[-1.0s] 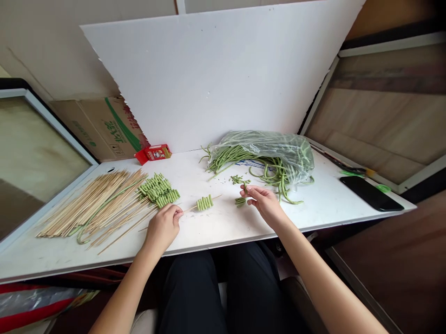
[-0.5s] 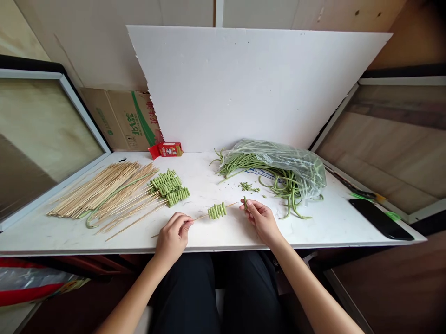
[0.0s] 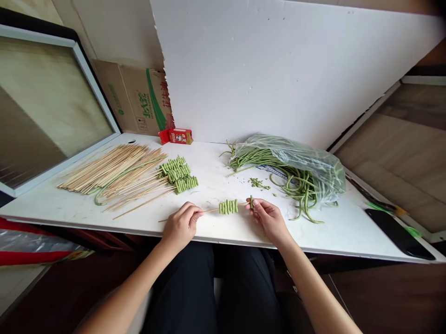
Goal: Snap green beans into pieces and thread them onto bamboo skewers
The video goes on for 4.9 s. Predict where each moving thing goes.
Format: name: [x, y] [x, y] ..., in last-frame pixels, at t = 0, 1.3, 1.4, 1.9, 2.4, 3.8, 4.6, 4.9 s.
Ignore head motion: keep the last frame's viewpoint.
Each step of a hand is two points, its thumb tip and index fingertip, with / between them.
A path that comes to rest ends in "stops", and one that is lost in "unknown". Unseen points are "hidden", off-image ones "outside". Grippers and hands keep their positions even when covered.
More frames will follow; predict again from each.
short green bean piece: [252, 201] [251, 204] [251, 204] [249, 205] [248, 206] [247, 205] [236, 207] [236, 208]
right hand: [254, 201]/[246, 202] [253, 202]/[246, 206] [253, 203]/[246, 206] [251, 204]/[244, 207] [251, 203]/[245, 209] [248, 205]/[246, 209] [239, 212]/[239, 211] [240, 211]/[240, 205]

